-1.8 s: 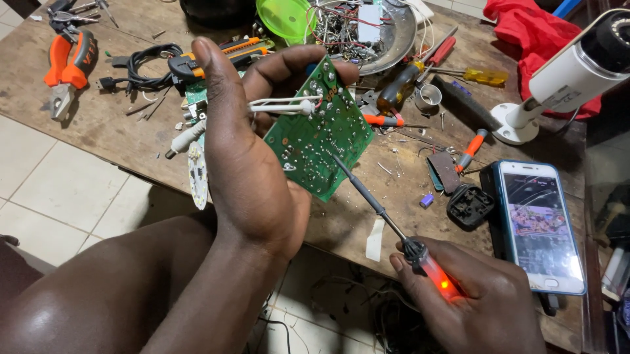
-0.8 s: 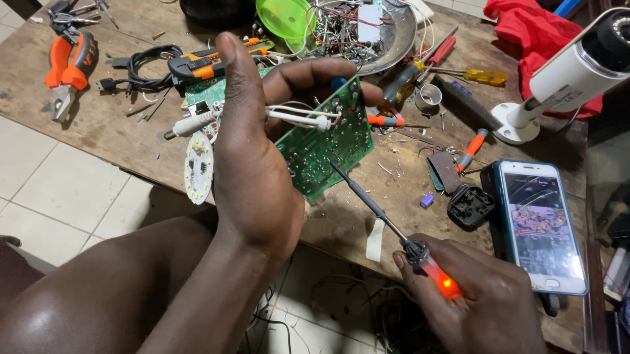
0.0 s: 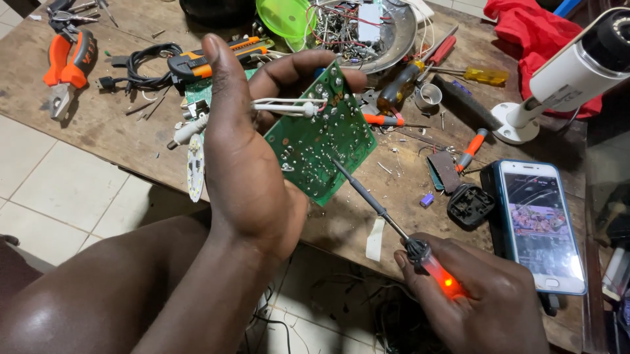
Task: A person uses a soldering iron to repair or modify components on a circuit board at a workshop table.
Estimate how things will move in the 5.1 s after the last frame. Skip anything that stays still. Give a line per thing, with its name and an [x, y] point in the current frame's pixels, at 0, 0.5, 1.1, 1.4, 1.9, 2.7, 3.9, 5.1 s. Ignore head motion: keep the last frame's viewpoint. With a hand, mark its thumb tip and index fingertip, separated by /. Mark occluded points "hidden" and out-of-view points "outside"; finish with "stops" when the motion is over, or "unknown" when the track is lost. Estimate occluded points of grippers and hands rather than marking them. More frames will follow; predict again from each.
right hand: [404, 263]/[409, 246] [405, 265]/[410, 245] [407, 265]/[407, 254] [405, 267]/[409, 256] [399, 264]/[422, 289] [395, 268]/[425, 298] [399, 266]/[426, 294] [403, 263]/[427, 288]

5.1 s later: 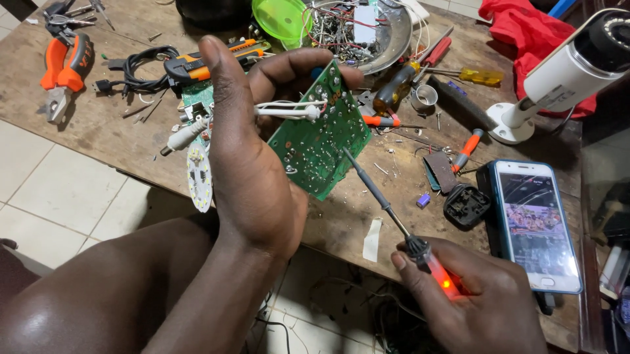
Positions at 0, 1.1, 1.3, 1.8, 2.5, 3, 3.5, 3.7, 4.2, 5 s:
soldering iron with glowing red handle: [416, 248] [408, 251] [407, 253] [404, 257] [402, 260] [406, 256] [410, 251] stops
left hand: [209, 53]/[329, 60] [208, 54]/[327, 59] [210, 54]/[331, 62] [223, 60]/[344, 70] [218, 59]/[336, 62] [215, 59]/[330, 63] [212, 52]/[332, 63] stops
right hand: [399, 263]/[423, 288] [396, 266]/[410, 286] [393, 266]/[409, 286] [386, 274]/[398, 292] [383, 279]/[401, 311] [389, 274]/[403, 297] [400, 268]/[406, 268] [398, 268]/[404, 275] [392, 271]/[398, 282] [396, 268]/[418, 293]

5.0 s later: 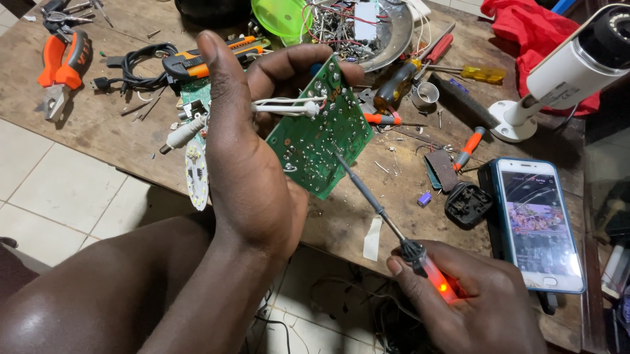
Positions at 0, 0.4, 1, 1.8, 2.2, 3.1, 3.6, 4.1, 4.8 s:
green circuit board with white wires and LED disc: [321, 131] [320, 131] [322, 133] [326, 141] [327, 143] [318, 136] [318, 134] [319, 131] [322, 129]
left hand: [206, 48]/[328, 56] [209, 49]/[328, 57] [211, 50]/[331, 59] [228, 47]/[358, 75] [231, 49]/[361, 79] [202, 46]/[328, 61] [196, 52]/[317, 57] [203, 51]/[324, 55] [204, 46]/[330, 52]
right hand: [396, 267]/[419, 292] [394, 270]/[408, 288] [396, 265]/[426, 295] [397, 264]/[403, 267] [397, 264]/[402, 255] [398, 267]/[398, 257] [398, 266]/[399, 255] [397, 267]/[398, 255] [392, 274]/[389, 271]

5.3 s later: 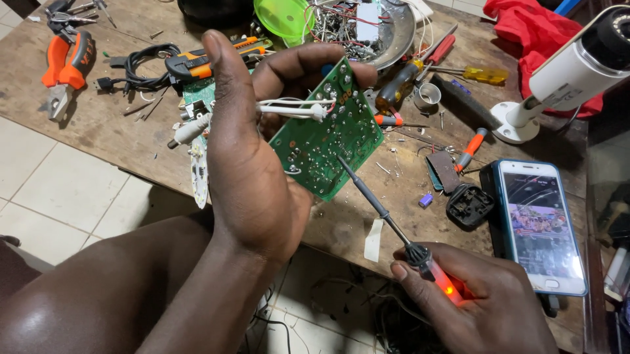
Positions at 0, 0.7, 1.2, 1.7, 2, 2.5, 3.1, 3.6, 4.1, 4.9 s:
green circuit board with white wires and LED disc: [328, 132] [328, 131] [327, 131] [327, 132] [327, 131] [328, 132] [329, 133] [334, 138] [344, 141] [329, 136]
left hand: [210, 46]/[339, 56] [211, 45]/[338, 55] [209, 45]/[337, 57] [212, 46]/[338, 57] [212, 46]/[338, 58] [212, 47]/[338, 57] [215, 48]/[343, 59] [237, 58]/[363, 68] [263, 65]/[377, 75] [222, 51]/[346, 65]
right hand: [397, 272]/[396, 265] [398, 273]/[396, 268] [398, 273]/[399, 273] [402, 268]/[418, 285] [400, 273]/[401, 274] [401, 270]/[403, 274] [401, 273]/[403, 279] [395, 273]/[397, 285] [391, 280]/[394, 301] [406, 268]/[409, 264]

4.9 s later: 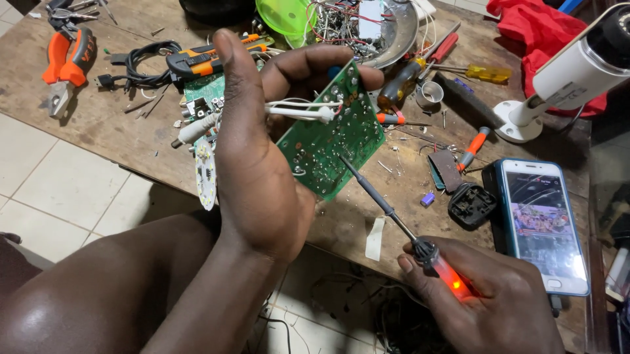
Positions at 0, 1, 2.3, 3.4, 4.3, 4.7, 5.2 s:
left hand: [223, 46]/[348, 61] [215, 46]/[337, 54] [212, 44]/[336, 52] [214, 44]/[338, 50] [215, 43]/[341, 58] [223, 31]/[358, 63] [238, 36]/[371, 71]
right hand: [408, 267]/[410, 263] [401, 267]/[406, 264] [406, 262]/[432, 284] [402, 271]/[402, 260] [405, 268]/[405, 266] [412, 269]/[413, 254] [416, 266]/[420, 240]

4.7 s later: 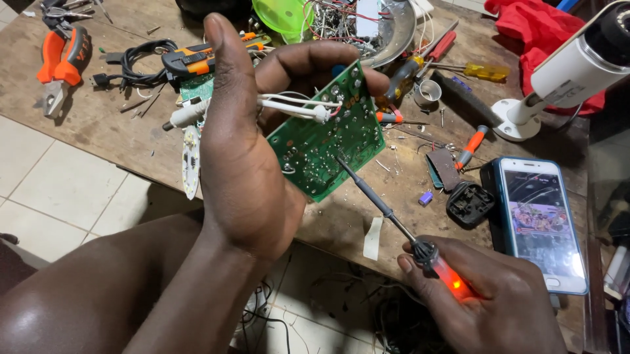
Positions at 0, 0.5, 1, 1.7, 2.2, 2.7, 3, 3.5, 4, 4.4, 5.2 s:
green circuit board with white wires and LED disc: [328, 135] [330, 139] [338, 138] [336, 134] [342, 138] [327, 128] [329, 129] [332, 128] [332, 130] [331, 130] [333, 137]
soldering iron with glowing red handle: [424, 251] [424, 249] [427, 248] [421, 251] [410, 260] [415, 254] [415, 254] [415, 255] [414, 256] [420, 252] [417, 252]
left hand: [216, 27]/[354, 59] [232, 32]/[368, 68] [251, 40]/[377, 70] [237, 38]/[363, 61] [256, 53]/[377, 73] [214, 45]/[335, 52] [218, 41]/[340, 55] [223, 40]/[348, 56] [223, 42]/[347, 57] [217, 41]/[340, 53] [230, 40]/[365, 73]
right hand: [411, 268]/[411, 253] [414, 265]/[418, 239] [416, 265]/[422, 241] [405, 268]/[407, 267] [389, 277]/[410, 301] [398, 272]/[398, 257] [399, 272]/[399, 264] [397, 275]/[396, 279] [396, 274]/[395, 273] [402, 271]/[402, 272] [406, 269]/[408, 265]

